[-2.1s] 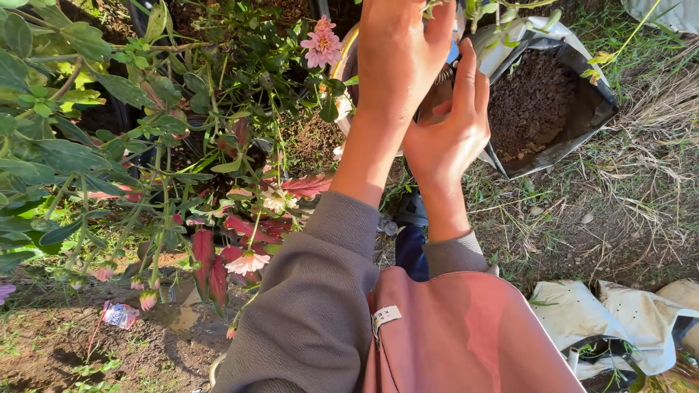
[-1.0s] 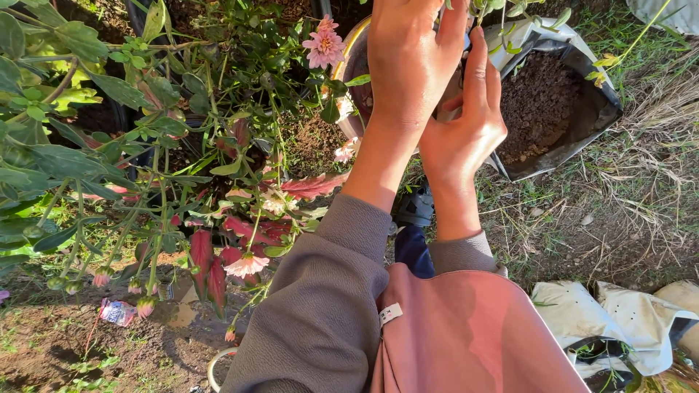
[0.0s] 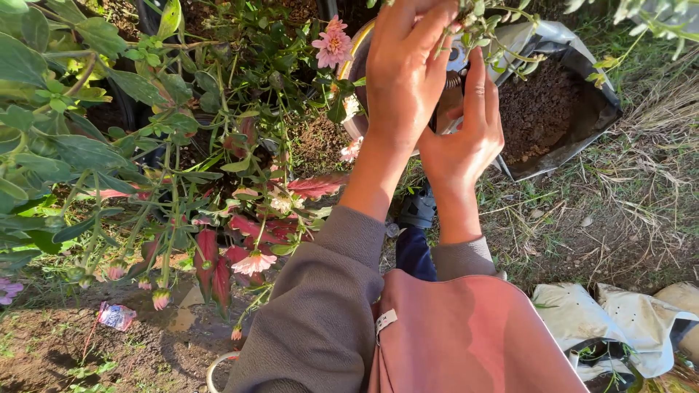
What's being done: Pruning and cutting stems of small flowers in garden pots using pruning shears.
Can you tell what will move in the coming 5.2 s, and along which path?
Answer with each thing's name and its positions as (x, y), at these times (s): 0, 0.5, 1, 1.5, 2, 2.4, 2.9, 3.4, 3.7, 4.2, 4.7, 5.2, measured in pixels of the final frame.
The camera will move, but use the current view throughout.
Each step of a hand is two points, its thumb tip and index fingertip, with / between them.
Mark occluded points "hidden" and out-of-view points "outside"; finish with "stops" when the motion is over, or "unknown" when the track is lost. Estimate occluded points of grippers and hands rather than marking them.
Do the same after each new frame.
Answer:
black-handled pruning shears: (455, 74) (455, 87) (444, 107) (421, 132) (439, 129) (456, 124) (456, 125) (462, 125) (456, 122) (454, 122) (443, 125) (494, 178)
left hand: (452, 33)/(454, 5) (441, 52)/(443, 25) (433, 89)/(424, 79) (402, 109)/(400, 97) (427, 62)/(426, 49) (454, 26)/(451, 32) (433, 27)/(421, 32) (426, 46)/(414, 29) (415, 54)/(410, 45) (414, 54)/(407, 38) (405, 73)/(400, 53) (400, 22)/(397, 12)
right hand: (417, 98)/(478, 53) (430, 110)/(475, 64) (408, 136)/(458, 91) (412, 155)/(432, 119) (430, 145)/(427, 113) (441, 146)/(452, 94) (444, 144)/(447, 95) (452, 145)/(440, 104) (447, 140)/(434, 114) (442, 143)/(443, 98) (432, 147)/(442, 110) (490, 144)/(508, 115)

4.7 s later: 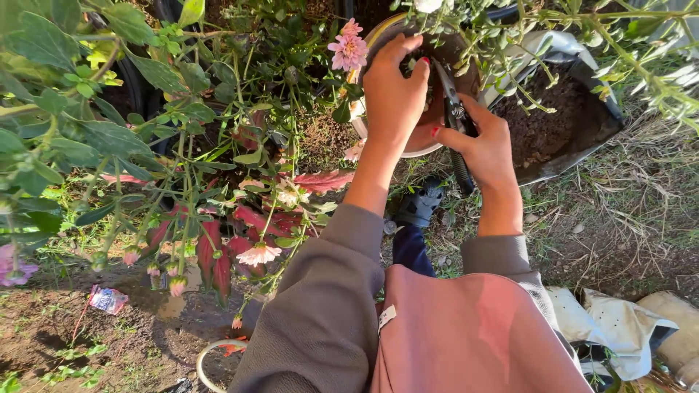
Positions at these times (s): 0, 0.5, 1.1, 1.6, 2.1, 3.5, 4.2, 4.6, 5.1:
black-handled pruning shears: (454, 114) (503, 169) (564, 53) outside outside outside outside outside outside
left hand: (421, 57)/(416, 37) outside outside outside outside outside outside outside outside
right hand: (442, 135)/(454, 99) (502, 135)/(520, 107) (538, 90)/(579, 16) outside (598, 48)/outside outside outside (642, 2)/outside (581, 10)/outside

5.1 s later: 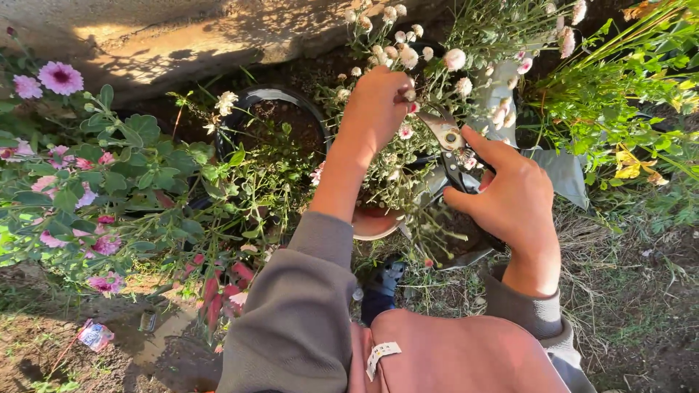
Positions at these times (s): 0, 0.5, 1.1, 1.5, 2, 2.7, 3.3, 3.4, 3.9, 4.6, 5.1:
black-handled pruning shears: (459, 155) (417, 151) (396, 144) (398, 145) (430, 133) (434, 252) (393, 224) (394, 223) (383, 212) (375, 186) (375, 188)
handful of withered flower heads: (407, 95) (355, 99) (357, 105) (361, 103) (318, 105) hidden hidden hidden hidden (340, 158) (368, 216)
left hand: (408, 105)/(406, 93) (370, 104)/(366, 95) (374, 108)/(372, 97) (379, 106)/(377, 96) (322, 77)/(325, 71) (335, 157)/(337, 149) (366, 156)/(355, 150) (367, 153)/(358, 148) (361, 149)/(360, 146) (349, 150)/(349, 148) (348, 150)/(346, 148)
right hand: (450, 195)/(463, 133) (422, 184)/(416, 120) (405, 179)/(403, 122) (410, 179)/(403, 124) (430, 175)/(438, 102) (431, 221)/(435, 218) (377, 244)/(403, 213) (377, 245)/(404, 213) (371, 229)/(398, 194) (371, 216)/(382, 169) (373, 215)/(381, 171)

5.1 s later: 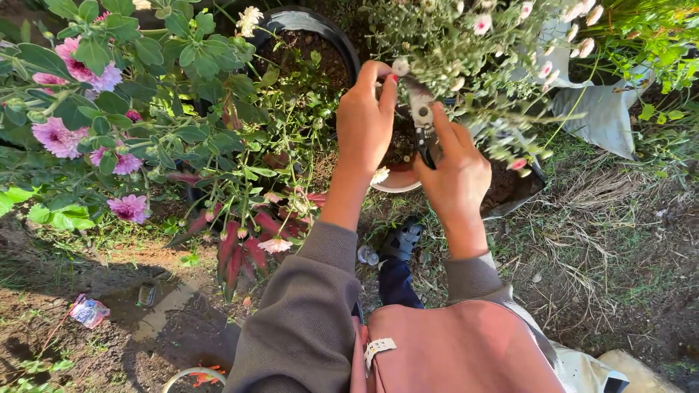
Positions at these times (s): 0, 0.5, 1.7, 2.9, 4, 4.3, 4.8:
black-handled pruning shears: (424, 129) (437, 233) (415, 215) outside (437, 6) (445, 0) outside
handful of withered flower heads: (403, 167) (417, 218) hidden hidden hidden hidden hidden
left hand: (394, 80)/(391, 78) (409, 196)/(419, 197) (392, 191)/(396, 176) outside outside outside outside
right hand: (418, 163)/(436, 106) (431, 235)/(441, 201) (401, 230)/(411, 180) outside (434, 64)/outside (442, 62)/outside (441, 59)/outside

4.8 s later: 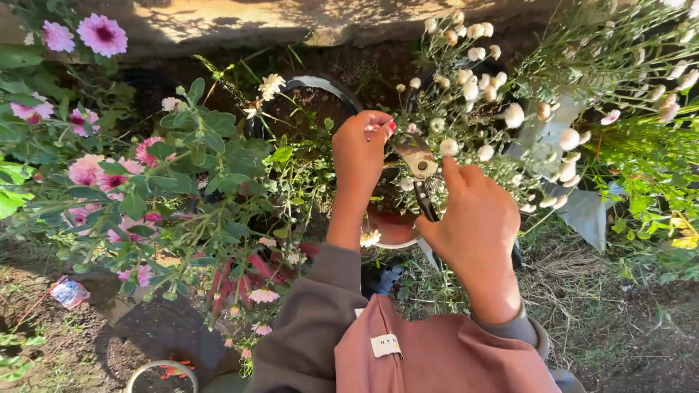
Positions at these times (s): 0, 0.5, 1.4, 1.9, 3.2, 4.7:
black-handled pruning shears: (423, 178) (416, 171) (437, 158) (508, 130) (458, 96) (476, 77)
handful of small pale flower heads: (374, 129) (376, 136) hidden hidden (413, 77) hidden
left hand: (391, 124)/(389, 120) (394, 131)/(393, 126) (371, 97)/(377, 90) (441, 91)/(436, 88) (412, 79)/(412, 75) (468, 29)/(461, 25)
right hand: (424, 218)/(447, 161) (423, 208)/(438, 162) (430, 194)/(453, 148) (484, 161)/(506, 118) (463, 134)/(472, 80) (469, 113)/(489, 66)

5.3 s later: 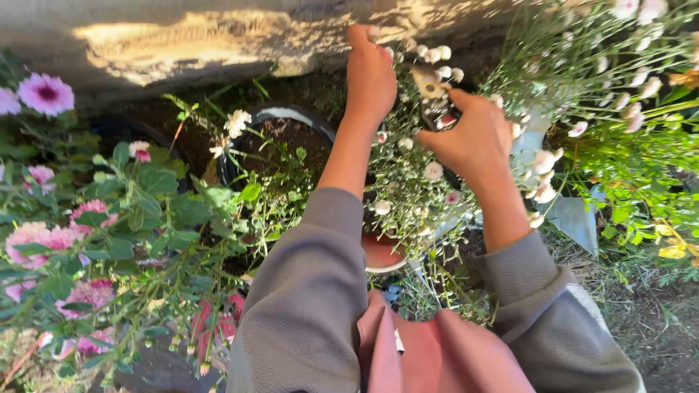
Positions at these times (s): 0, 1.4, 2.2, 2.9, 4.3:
black-handled pruning shears: (436, 106) (422, 97) (433, 106) (433, 92) (431, 103)
handful of small pale flower heads: (374, 34) (398, 46) (363, 40) (409, 23) (385, 35)
left hand: (378, 55)/(372, 31) (404, 51)/(400, 49) (374, 40)/(362, 35) (415, 33)/(401, 14) (395, 41)/(385, 39)
right hand: (421, 137)/(450, 96) (419, 137)/(439, 84) (421, 139)/(447, 99) (418, 126)/(451, 86) (415, 137)/(449, 97)

